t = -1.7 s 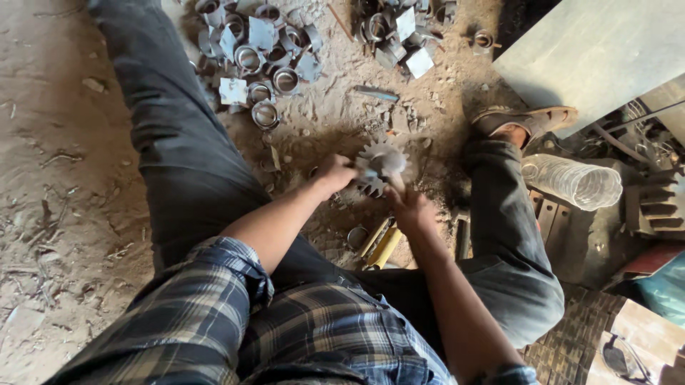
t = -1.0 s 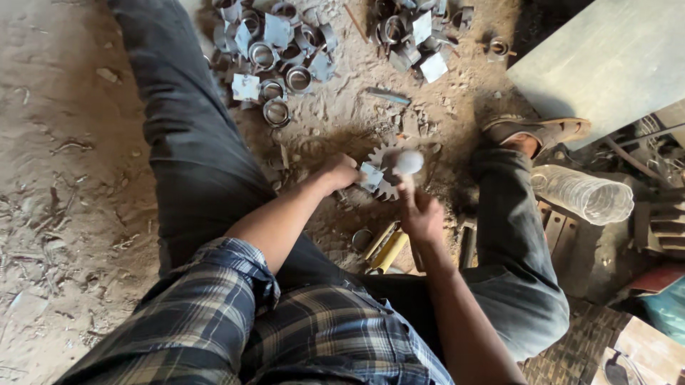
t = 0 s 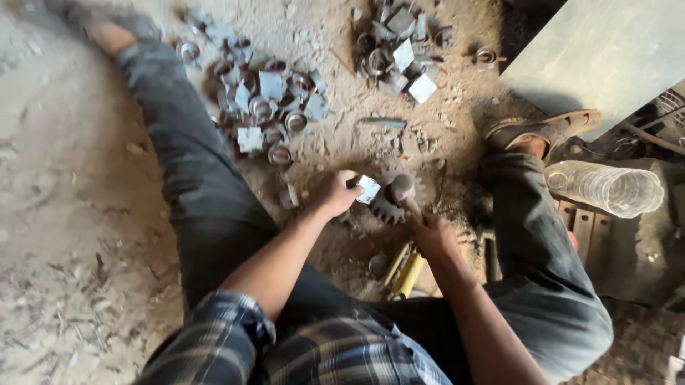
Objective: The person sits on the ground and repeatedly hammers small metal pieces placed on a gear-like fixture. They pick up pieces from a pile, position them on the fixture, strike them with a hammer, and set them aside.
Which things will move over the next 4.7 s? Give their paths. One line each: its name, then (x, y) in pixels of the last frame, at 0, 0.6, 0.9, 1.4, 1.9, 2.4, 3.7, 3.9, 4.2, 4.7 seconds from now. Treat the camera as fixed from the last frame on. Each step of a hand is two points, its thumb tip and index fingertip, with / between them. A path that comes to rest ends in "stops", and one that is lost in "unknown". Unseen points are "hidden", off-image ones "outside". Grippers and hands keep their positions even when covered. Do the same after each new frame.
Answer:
hammer with wooden handle: (411, 205) (403, 200) (405, 204) (409, 200) (404, 198) (408, 191) (425, 199) (422, 206) (412, 203) (430, 194)
metal ring with square plate: (365, 189) (415, 63) hidden hidden hidden hidden hidden hidden hidden hidden
metal ring with square plate: hidden hidden hidden hidden (280, 122) (341, 122) (377, 189) (377, 190) (374, 188) (373, 185)
left hand: (361, 189)/(357, 177) (404, 61)/(396, 73) (365, 67)/(358, 74) (301, 90)/(295, 86) (297, 106)/(293, 105) (332, 113)/(334, 114) (374, 192)/(371, 187) (378, 192)/(372, 187) (376, 193)/(368, 188) (371, 187)/(370, 186)
right hand: (410, 216)/(414, 224) (399, 216)/(409, 222) (397, 222)/(403, 226) (401, 218)/(398, 220) (398, 218)/(405, 224) (403, 209)/(403, 206) (418, 201)/(420, 211) (413, 204)/(419, 210) (405, 211)/(415, 220) (415, 198)/(419, 198)

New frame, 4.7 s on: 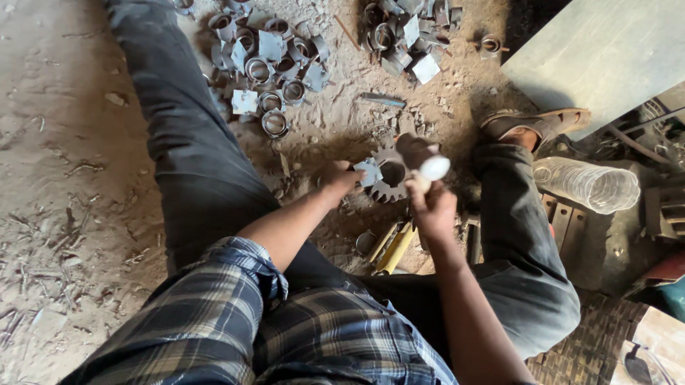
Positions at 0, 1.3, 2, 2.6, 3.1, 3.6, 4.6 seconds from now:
hammer with wooden handle: (424, 180) (407, 182) (417, 181) (398, 185) (432, 172) (419, 173) (418, 185)
left hand: (364, 174)/(363, 174) (367, 180)/(367, 175) (364, 183)/(359, 175) (368, 184)/(365, 184) (364, 171)/(362, 174) (368, 176)/(362, 179) (387, 189)/(383, 190)
right hand: (409, 183)/(412, 184) (399, 192)/(404, 203) (404, 189)/(411, 194) (390, 198)/(402, 202) (415, 179)/(413, 176) (410, 184)/(409, 186) (408, 194)/(413, 209)

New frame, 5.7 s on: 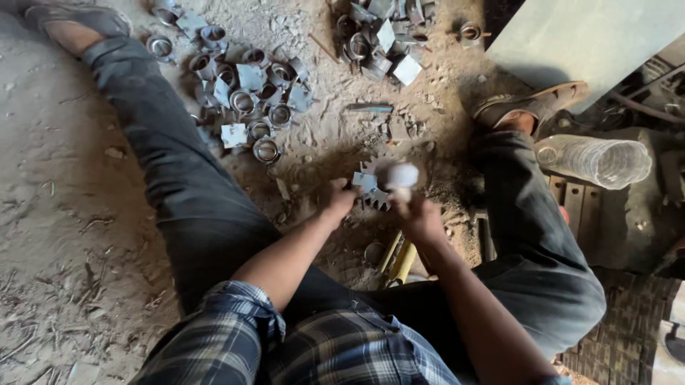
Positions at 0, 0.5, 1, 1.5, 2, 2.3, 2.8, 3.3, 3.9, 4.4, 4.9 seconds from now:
hammer with wooden handle: (401, 190) (426, 189) (398, 190) (395, 190) (393, 195) (398, 190) (416, 193) (414, 187) (404, 185) (388, 189) (387, 191)
right hand: (394, 198)/(398, 203) (407, 191)/(407, 197) (391, 196)/(399, 207) (390, 196)/(402, 206) (393, 197)/(395, 207) (392, 198)/(399, 211) (407, 193)/(408, 202) (400, 189)/(406, 194) (399, 191)/(403, 205) (385, 195)/(394, 209) (389, 201)/(395, 196)

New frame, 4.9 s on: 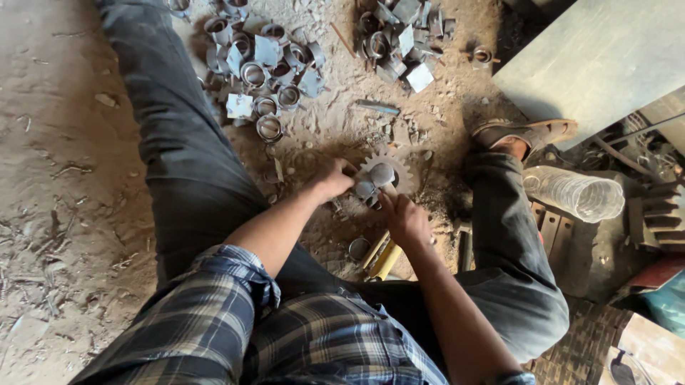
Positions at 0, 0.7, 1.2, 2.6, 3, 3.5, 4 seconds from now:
hammer with wooden handle: (387, 190) (415, 185) (417, 179) (385, 192) (387, 199) (402, 198) (393, 195)
metal ring with square plate: hidden hidden hidden hidden hidden (273, 133) (331, 122)
left hand: (355, 184)/(358, 175) (363, 183)/(360, 186) (363, 187)/(355, 189) (364, 90)/(360, 99) (268, 94)/(267, 88) (284, 146)/(289, 118) (323, 111)/(329, 109)
right hand: (388, 200)/(394, 196) (403, 189)/(402, 193) (407, 186)/(402, 195) (379, 209)/(385, 217) (379, 216)/(385, 223) (394, 212)/(397, 220) (387, 206)/(393, 221)

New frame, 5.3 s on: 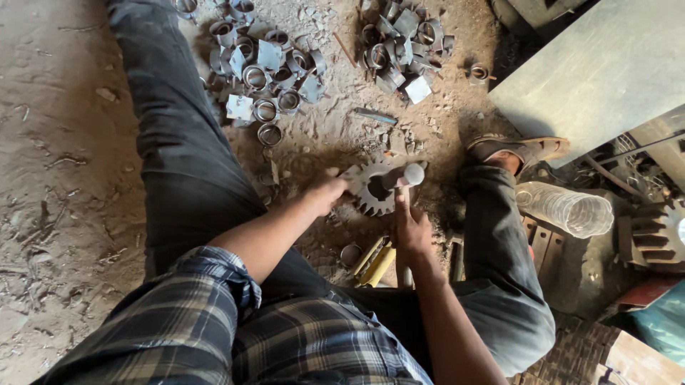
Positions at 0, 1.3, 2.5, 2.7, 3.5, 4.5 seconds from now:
hammer with wooden handle: (405, 192) (415, 190) (387, 193) (391, 193) (396, 188) (386, 196)
right hand: (402, 197)/(396, 218) (403, 195)/(399, 210) (381, 201)/(389, 216) (386, 202)/(391, 212) (386, 197)/(389, 214) (382, 202)/(391, 216)

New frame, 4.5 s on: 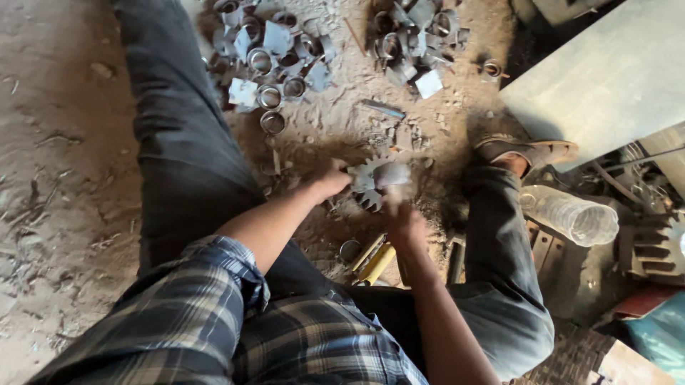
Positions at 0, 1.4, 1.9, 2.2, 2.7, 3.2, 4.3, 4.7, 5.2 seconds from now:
hammer with wooden handle: (393, 192) (419, 193) (407, 185) (424, 185) (423, 183) (401, 190) (449, 207) (403, 190) (424, 182)
right hand: (388, 198)/(395, 213) (407, 194)/(407, 197) (396, 194)/(398, 210) (412, 192)/(407, 206) (413, 192)/(406, 208) (395, 202)/(403, 212) (424, 220)/(450, 187) (394, 208)/(403, 182) (418, 201)/(411, 203)

